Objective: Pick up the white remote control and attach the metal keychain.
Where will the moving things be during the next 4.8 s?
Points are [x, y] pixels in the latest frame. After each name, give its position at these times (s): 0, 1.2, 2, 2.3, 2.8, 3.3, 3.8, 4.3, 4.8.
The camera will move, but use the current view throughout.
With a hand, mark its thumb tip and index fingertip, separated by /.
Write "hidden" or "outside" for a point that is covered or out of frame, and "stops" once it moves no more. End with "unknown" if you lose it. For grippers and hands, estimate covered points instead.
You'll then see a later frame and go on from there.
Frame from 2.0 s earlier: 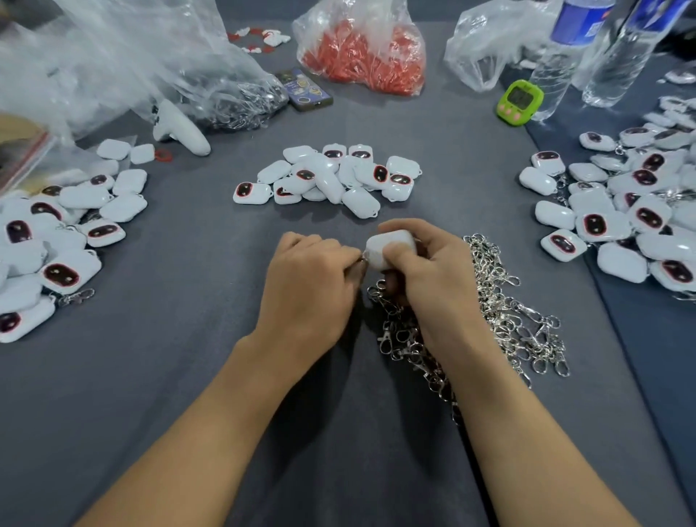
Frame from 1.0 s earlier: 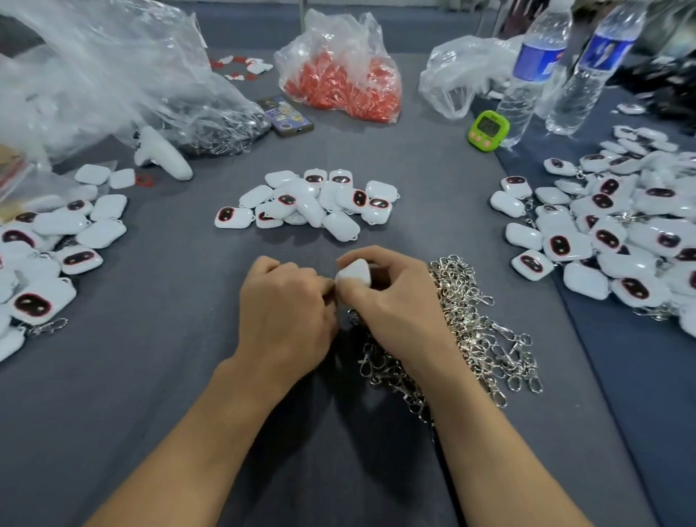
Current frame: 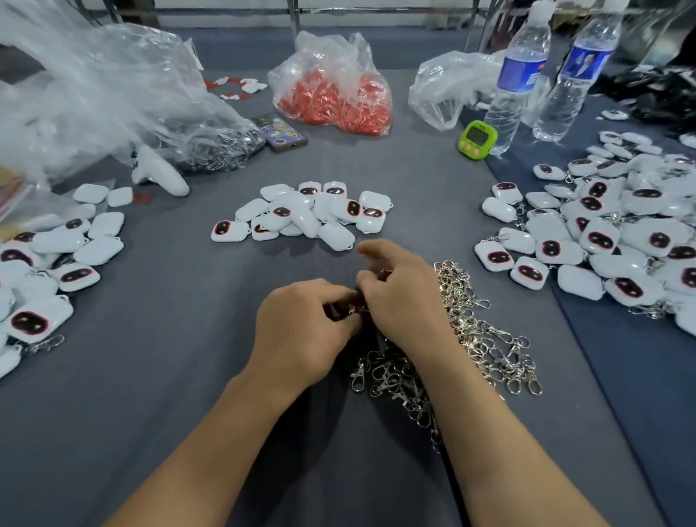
white remote control: hidden [352, 276] [379, 270] [382, 273] [383, 273] [379, 276] [375, 282] [374, 283] [356, 310]
metal keychain clasp: [350, 310] [325, 272] [331, 275] [320, 272] [335, 279] [335, 287] [331, 293] [331, 295] [299, 287]
left hand: [364, 317]/[365, 295] [319, 273]/[328, 263] [326, 275]/[333, 269] [320, 271]/[320, 271] [331, 279]/[334, 268] [330, 287]/[338, 285] [324, 296]/[332, 299] [329, 303]/[331, 304] [297, 295]/[293, 298]
right hand: [365, 272]/[354, 244] [366, 261]/[346, 262] [335, 272]/[336, 265] [340, 266]/[345, 270] [340, 271]/[336, 266] [338, 277]/[332, 277] [332, 286]/[327, 289] [335, 288]/[328, 290] [358, 323]/[333, 330]

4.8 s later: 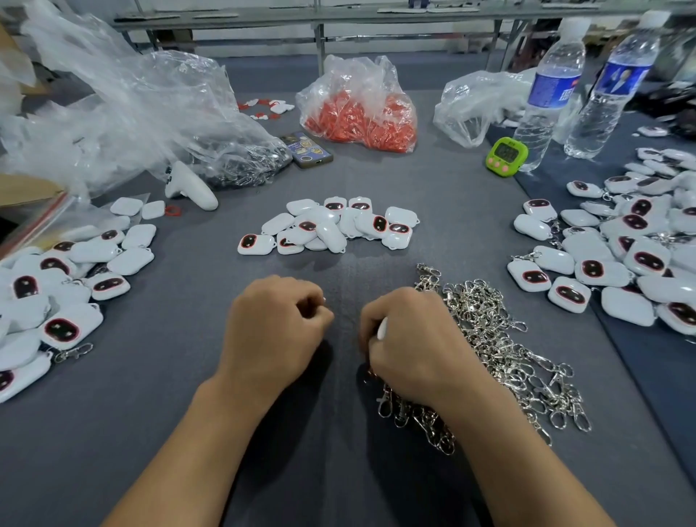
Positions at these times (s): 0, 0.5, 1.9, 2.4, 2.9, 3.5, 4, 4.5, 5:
white remote control: [383, 328] [380, 318] [377, 297] [374, 300] [369, 304] [367, 306] [369, 300] [386, 302] [390, 312]
metal keychain clasp: [324, 302] hidden [353, 315] [356, 320] [352, 320] [347, 316] [352, 318] [360, 310] [363, 313]
left hand: [322, 311]/[318, 314] [348, 326]/[351, 320] [352, 322]/[350, 322] [353, 324]/[358, 323] [354, 317]/[349, 321] [345, 314]/[345, 315] [351, 314]/[350, 317] [354, 318]/[363, 311] [358, 313]/[366, 304]
right hand: [385, 342]/[359, 349] [385, 286]/[367, 302] [361, 298]/[379, 288] [366, 298]/[363, 292] [358, 304]/[357, 300] [356, 303]/[356, 300] [358, 297]/[362, 294] [363, 305]/[358, 299] [368, 307]/[365, 307]

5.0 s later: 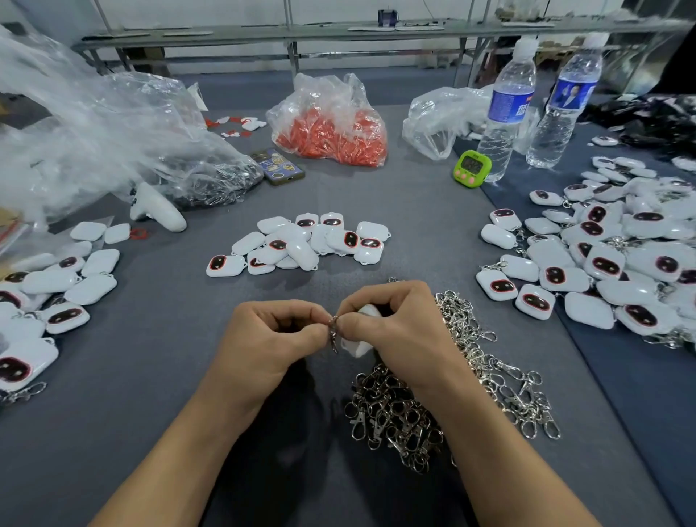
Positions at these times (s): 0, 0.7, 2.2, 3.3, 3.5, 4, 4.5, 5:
white remote control: [360, 331] [354, 341] [349, 317] [343, 329] [348, 318] [348, 319] [351, 319] [351, 327]
metal keychain clasp: [333, 334] [333, 328] [325, 332] [320, 324] [323, 328] [332, 339] stops
left hand: [328, 334]/[335, 324] [328, 336]/[334, 320] [327, 341]/[317, 346] [316, 331]/[308, 342] [322, 337]/[315, 342] [330, 350]/[335, 342] [329, 351]/[337, 341] [333, 355]/[341, 348]
right hand: [338, 327]/[334, 328] [333, 331]/[327, 332] [337, 322]/[331, 301] [330, 327]/[328, 321] [335, 319]/[332, 312] [336, 315]/[332, 313] [335, 316]/[333, 314] [341, 328]/[336, 324]

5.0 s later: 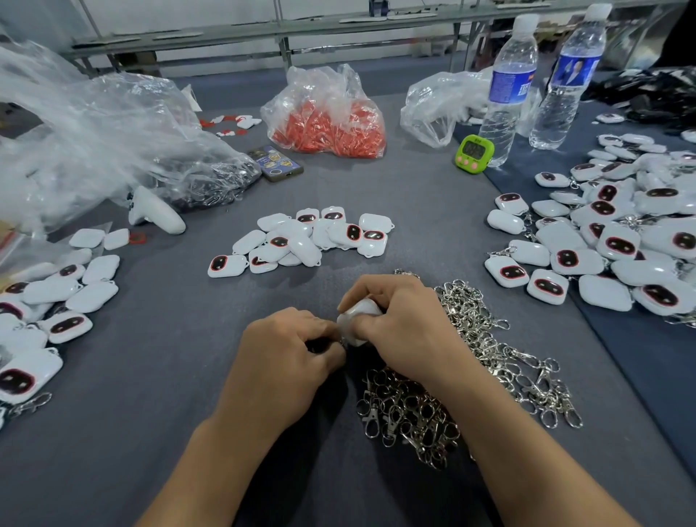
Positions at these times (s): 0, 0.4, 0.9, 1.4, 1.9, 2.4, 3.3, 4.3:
white remote control: [359, 322] [363, 319] [360, 333] [374, 308] [376, 325] [375, 327] [377, 318] [386, 320]
metal keychain clasp: [341, 338] [343, 334] [348, 358] [360, 371] [336, 324] [338, 314] [337, 331] [346, 345]
left hand: [341, 352]/[350, 344] [340, 344]/[352, 332] [342, 346]/[352, 333] [365, 378]/[371, 355] [327, 311]/[333, 313] [328, 312]/[335, 315] [332, 319]/[338, 314] [340, 353]/[348, 347]
right hand: [348, 323]/[343, 320] [360, 326]/[345, 311] [349, 332]/[338, 331] [367, 308]/[356, 293] [360, 318]/[342, 314] [343, 312]/[340, 314] [340, 322]/[337, 325] [350, 327]/[341, 329]

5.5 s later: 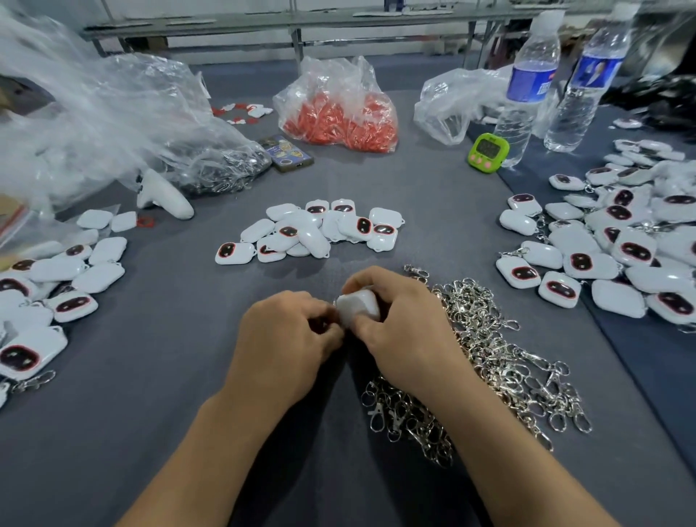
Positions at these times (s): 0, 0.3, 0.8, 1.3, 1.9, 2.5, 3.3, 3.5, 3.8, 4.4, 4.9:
white remote control: [357, 309] [358, 311] [361, 316] [368, 301] [377, 303] [373, 297] [370, 289] [378, 286] [373, 288] [377, 288] [387, 285]
metal keychain clasp: [343, 326] [340, 323] [339, 310] [344, 303] [351, 307] [347, 302] [343, 299] [352, 308] [350, 305] [347, 301] [350, 293]
left hand: [341, 327]/[340, 319] [342, 329]/[341, 328] [345, 330]/[344, 325] [340, 297]/[349, 285] [349, 314]/[350, 314] [340, 305]/[337, 316] [348, 303]/[353, 313] [356, 296]/[373, 291] [340, 311]/[336, 329] [344, 301]/[335, 328] [358, 297]/[354, 282]
right hand: [344, 302]/[346, 298] [349, 308]/[340, 305] [359, 324]/[347, 306] [363, 306]/[352, 287] [370, 307]/[358, 292] [366, 298]/[354, 278] [366, 296]/[354, 269] [375, 289]/[358, 266] [369, 296]/[355, 271] [370, 291]/[365, 262] [386, 288]/[375, 263]

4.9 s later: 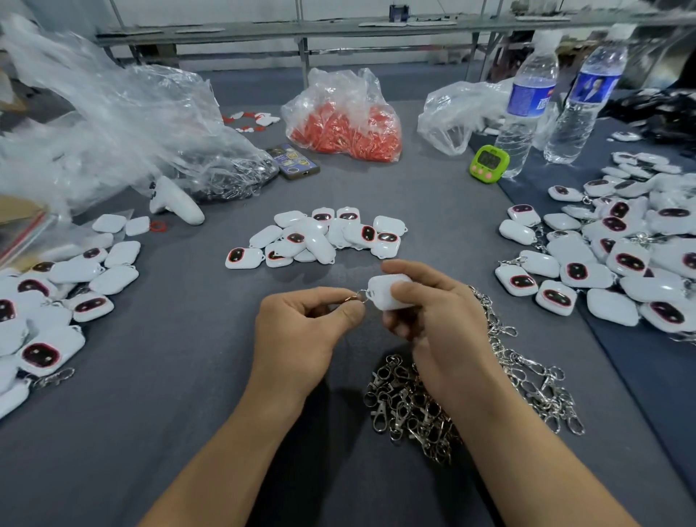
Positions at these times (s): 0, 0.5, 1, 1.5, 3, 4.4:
white remote control: [390, 291] [376, 304] [559, 342] stops
metal keychain clasp: [355, 298] [352, 310] [594, 347] stops
white remote control: [385, 246] [385, 246] [385, 246] [382, 245] [390, 315] [340, 356]
metal keychain clasp: hidden hidden hidden [366, 362] [346, 305] [300, 277]
left hand: [363, 302]/[359, 288] [350, 305]/[354, 292] [416, 372]/[407, 320] [369, 327]/[367, 321] [343, 297]/[350, 292] [291, 274]/[294, 278]
right hand: [389, 294]/[379, 270] [374, 303]/[371, 289] [487, 239]/[458, 223] [383, 273]/[379, 242] [367, 324]/[360, 315] [325, 377]/[310, 309]

